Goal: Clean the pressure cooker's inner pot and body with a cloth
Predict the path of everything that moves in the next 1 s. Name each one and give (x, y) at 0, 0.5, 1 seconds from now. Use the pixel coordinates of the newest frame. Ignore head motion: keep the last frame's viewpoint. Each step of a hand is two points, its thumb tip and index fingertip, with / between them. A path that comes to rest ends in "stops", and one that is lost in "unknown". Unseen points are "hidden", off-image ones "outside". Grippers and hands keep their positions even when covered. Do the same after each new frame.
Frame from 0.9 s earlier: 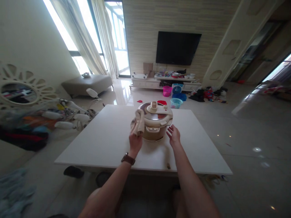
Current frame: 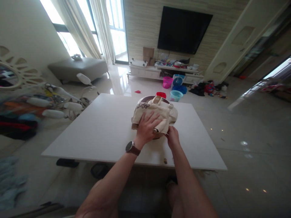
beige patterned cloth: (151, 116) (132, 110) (135, 110)
left hand: (158, 127)/(163, 119) (137, 112)/(135, 108) (140, 115)/(137, 109)

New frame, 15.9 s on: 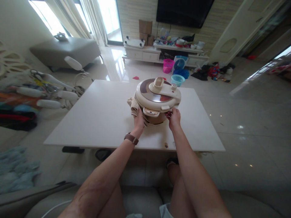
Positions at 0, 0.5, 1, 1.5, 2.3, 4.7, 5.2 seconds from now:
beige patterned cloth: (134, 107) (134, 107) (134, 108) (134, 108) (134, 107) (138, 117) (139, 117)
left hand: (139, 107)/(136, 104) (139, 107)/(136, 105) (139, 107)/(135, 104) (139, 107)/(136, 105) (139, 107)/(136, 104) (135, 114)/(139, 111) (122, 106)/(133, 107)
right hand: (173, 106)/(172, 110) (173, 105)/(172, 110) (173, 106)/(172, 110) (173, 106)/(172, 110) (173, 106)/(172, 110) (173, 106)/(170, 112) (164, 117)/(160, 119)

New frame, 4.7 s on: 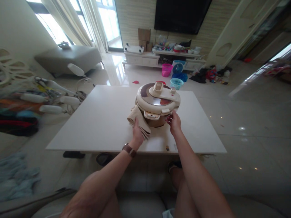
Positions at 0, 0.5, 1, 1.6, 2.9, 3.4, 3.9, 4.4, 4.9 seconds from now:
beige patterned cloth: (139, 121) (140, 120) (151, 111) (164, 100) (171, 106) stops
left hand: (136, 117)/(140, 115) (124, 110)/(134, 110) (148, 119)/(151, 123) (144, 120)/(144, 119) (145, 118)/(146, 116) (146, 118)/(146, 116) (146, 118)/(146, 116) (145, 118)/(145, 116) (148, 120)/(148, 117)
right hand: (173, 109)/(170, 115) (164, 120)/(161, 122) unknown

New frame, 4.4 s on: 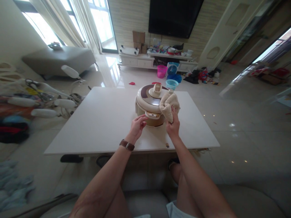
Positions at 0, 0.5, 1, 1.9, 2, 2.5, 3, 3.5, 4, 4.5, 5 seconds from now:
right hand: (168, 118)/(170, 107) (169, 116)/(173, 106) (169, 116)/(172, 106) (169, 116)/(172, 106) (169, 117)/(172, 106) (169, 116)/(172, 106) (168, 116)/(171, 107) (169, 117)/(172, 107) (168, 116)/(172, 105) (165, 118)/(162, 108) (165, 118)/(162, 108)

